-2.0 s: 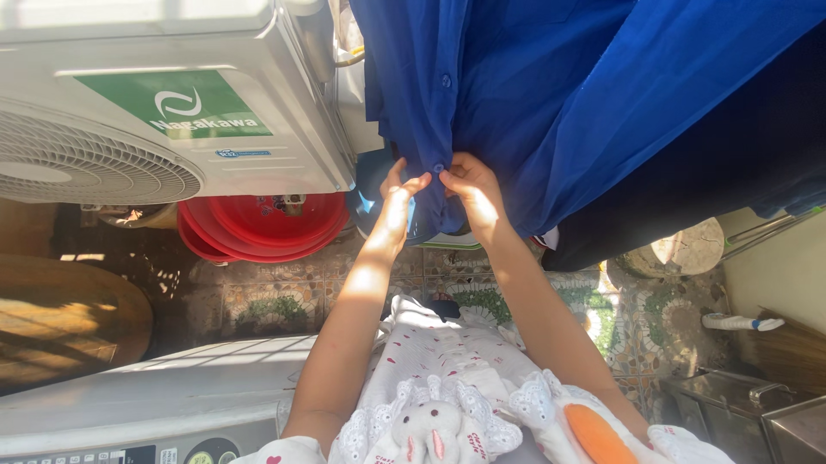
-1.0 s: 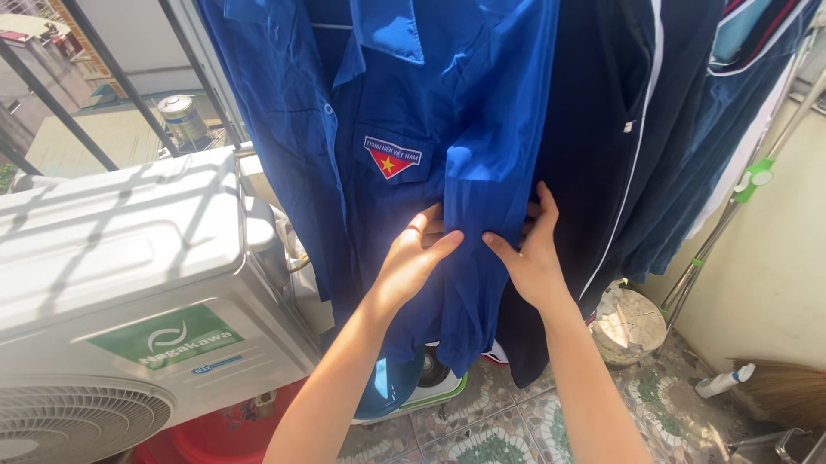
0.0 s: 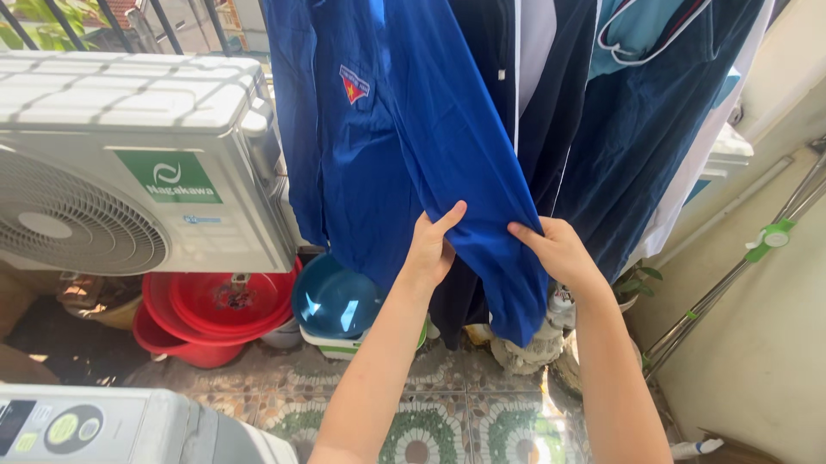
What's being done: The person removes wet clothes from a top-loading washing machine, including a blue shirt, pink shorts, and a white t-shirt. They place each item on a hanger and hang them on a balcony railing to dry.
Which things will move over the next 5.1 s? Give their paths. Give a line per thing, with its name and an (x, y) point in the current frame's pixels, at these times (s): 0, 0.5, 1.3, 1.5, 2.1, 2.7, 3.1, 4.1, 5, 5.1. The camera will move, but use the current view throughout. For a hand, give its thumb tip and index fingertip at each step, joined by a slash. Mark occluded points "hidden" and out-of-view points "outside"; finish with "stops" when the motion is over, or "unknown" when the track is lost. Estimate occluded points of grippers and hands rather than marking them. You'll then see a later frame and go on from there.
blue long-sleeved shirt: (381, 142) (386, 174) (392, 186) (390, 181) (373, 137) (375, 118) (373, 119) (361, 117) (385, 104) (389, 102)
left hand: (466, 209)/(467, 193) (456, 241)/(467, 246) (461, 278)/(469, 286) (461, 286)/(470, 291) (491, 294)/(491, 301) outside (519, 181)/(494, 142) (312, 100)/(327, 102) (252, 3)/outside (229, 17)/(235, 12)
right hand: (509, 230)/(503, 232) (491, 287)/(492, 282) (521, 291)/(518, 288) (509, 295)/(507, 300) (481, 231)/(481, 223) (476, 187)/(491, 197) (511, 274)/(514, 270) (464, 169)/(468, 144) outside outside

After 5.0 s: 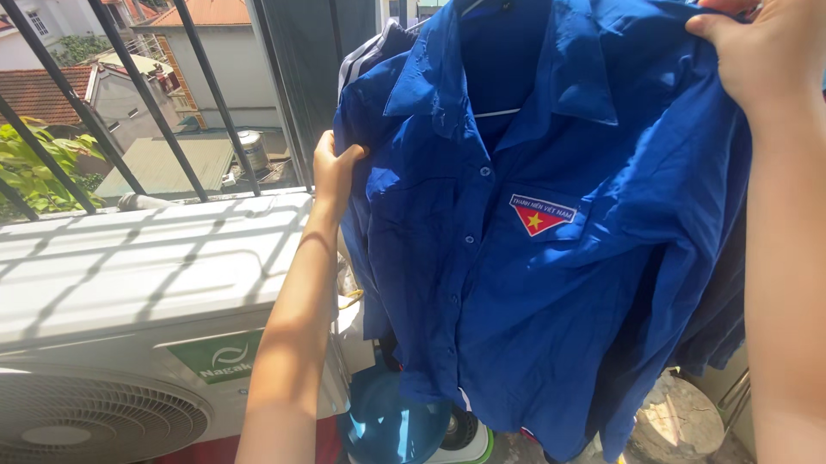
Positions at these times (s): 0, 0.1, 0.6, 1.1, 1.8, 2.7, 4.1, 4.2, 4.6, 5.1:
blue long-sleeved shirt: (523, 238) (536, 240) (521, 247) (518, 235) (532, 235) (512, 231) (460, 246) stops
left hand: (359, 147)/(358, 137) (354, 174)/(352, 164) (342, 288)/(340, 285) (355, 310)/(339, 303) (405, 332)/(386, 324) (347, 420)/(345, 409) (473, 431)/(462, 423) (458, 417)/(454, 408) outside unknown
right hand: (703, 39)/(712, 17) (716, 34)/(724, 15) (482, 265)/(475, 262) (376, 304)/(378, 280) (414, 288)/(412, 294) (378, 369)/(366, 363) outside/(521, 446) (496, 458)/(493, 445) outside outside

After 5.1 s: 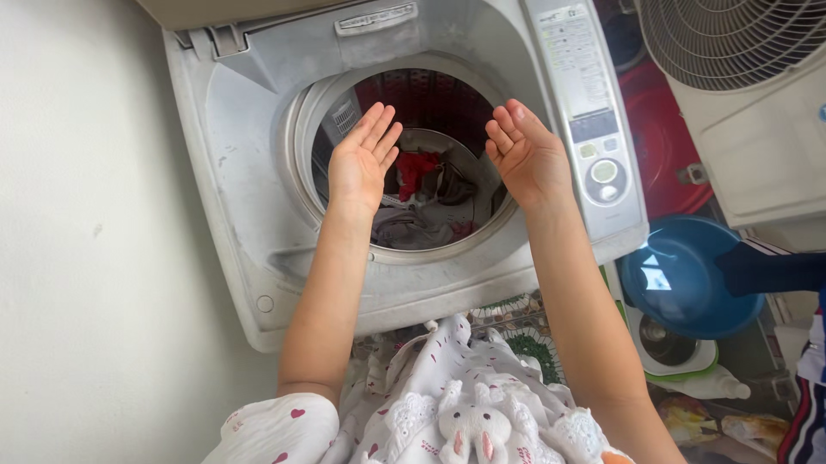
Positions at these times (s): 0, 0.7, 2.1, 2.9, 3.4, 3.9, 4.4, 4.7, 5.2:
pink shorts with white lace trim: hidden (411, 201) (410, 148) (364, 46) (391, 74) (355, 21) (388, 42) (373, 57) (410, 47)
white t-shirt: (410, 231) (410, 231) (410, 231) (334, 62) (336, 122) (338, 102) (371, 137) stops
left hand: (364, 117)/(386, 103) (370, 113)/(370, 95) (342, 44)/(337, 35) (318, 33)/(323, 47) (329, 85)/(327, 88) (353, 72)/(340, 37) (338, 5)/(336, 3) outside (356, 25)/(376, 25)
right hand: (518, 111)/(512, 104) (402, 168)/(403, 162) (400, 141)/(402, 132) (368, 44)/(350, 28) (386, 51)/(374, 40) outside (410, 0)/outside (453, 28)/(441, 8) (406, 8)/outside

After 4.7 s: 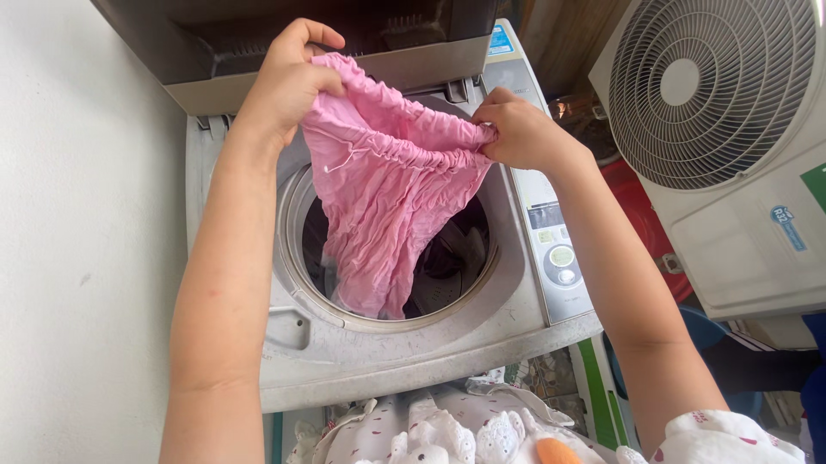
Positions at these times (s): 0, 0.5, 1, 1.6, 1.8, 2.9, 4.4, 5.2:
pink shorts with white lace trim: (385, 187) (430, 175) (387, 259) (362, 244) (357, 230) (360, 172) (364, 204) (341, 197)
left hand: (335, 84)/(336, 56) (369, 133)/(392, 133) (385, 207)/(403, 204) (390, 219)/(400, 211) (387, 206)/(395, 192) (348, 139)/(328, 96) (396, 200)/(403, 188) (353, 180)/(364, 172)
right hand: (483, 148)/(469, 125) (429, 134)/(423, 115) (379, 239)/(364, 215) (336, 298)/(330, 278) (374, 254)/(368, 238) (374, 244)/(358, 219) (351, 258)/(336, 256) (374, 206)/(379, 217)

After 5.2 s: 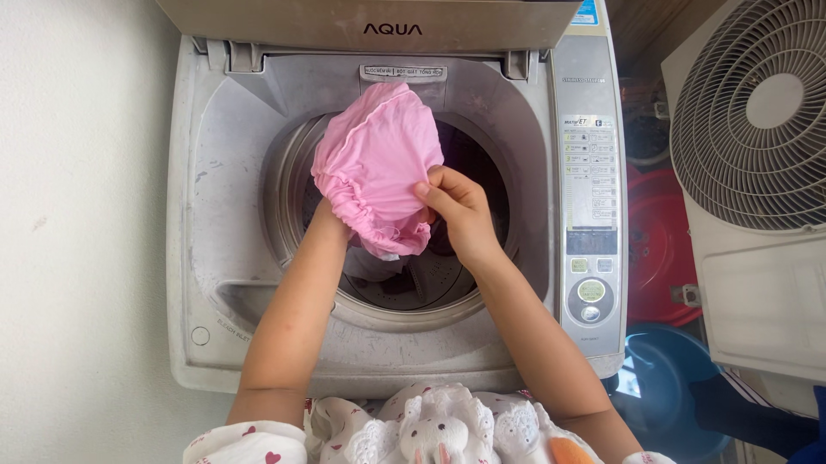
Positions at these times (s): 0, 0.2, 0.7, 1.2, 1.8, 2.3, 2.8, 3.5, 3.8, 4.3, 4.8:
pink shorts with white lace trim: (381, 165) (378, 174) (387, 189) (409, 175) (397, 194) (397, 189) (418, 187) (434, 154) (458, 173) (447, 155) (442, 166)
left hand: (394, 141)/(408, 132) (388, 136)/(403, 131) (380, 153)/(395, 159) (402, 145)/(425, 149) (411, 160)/(417, 140) (433, 175)/(440, 164) (421, 187)/(437, 185) (252, 94)/(240, 80) (388, 147)/(381, 145) (433, 147)/(403, 128) (363, 98)/(362, 73)
right hand: (422, 186)/(424, 199) (433, 210)/(439, 224) (470, 153)/(469, 168) (352, 252)/(375, 251) (383, 224)/(409, 240) (403, 251)/(373, 195) (479, 172)/(476, 145) (605, 136)/(575, 118) (502, 169)/(483, 143) (463, 138)/(463, 114) (535, 156)/(539, 128)

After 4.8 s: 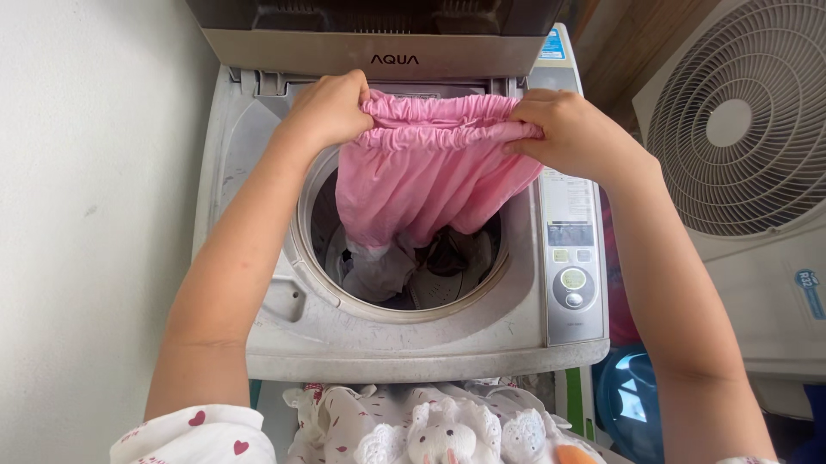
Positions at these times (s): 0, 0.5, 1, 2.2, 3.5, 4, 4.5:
pink shorts with white lace trim: (432, 168) (458, 208) (552, 231) outside outside hidden outside
left hand: (362, 115)/(361, 96) (427, 119)/(447, 83) (537, 121)/(575, 157) outside unknown
right hand: (510, 149)/(512, 127) (504, 147)/(509, 147) (672, 214)/(684, 199) outside unknown

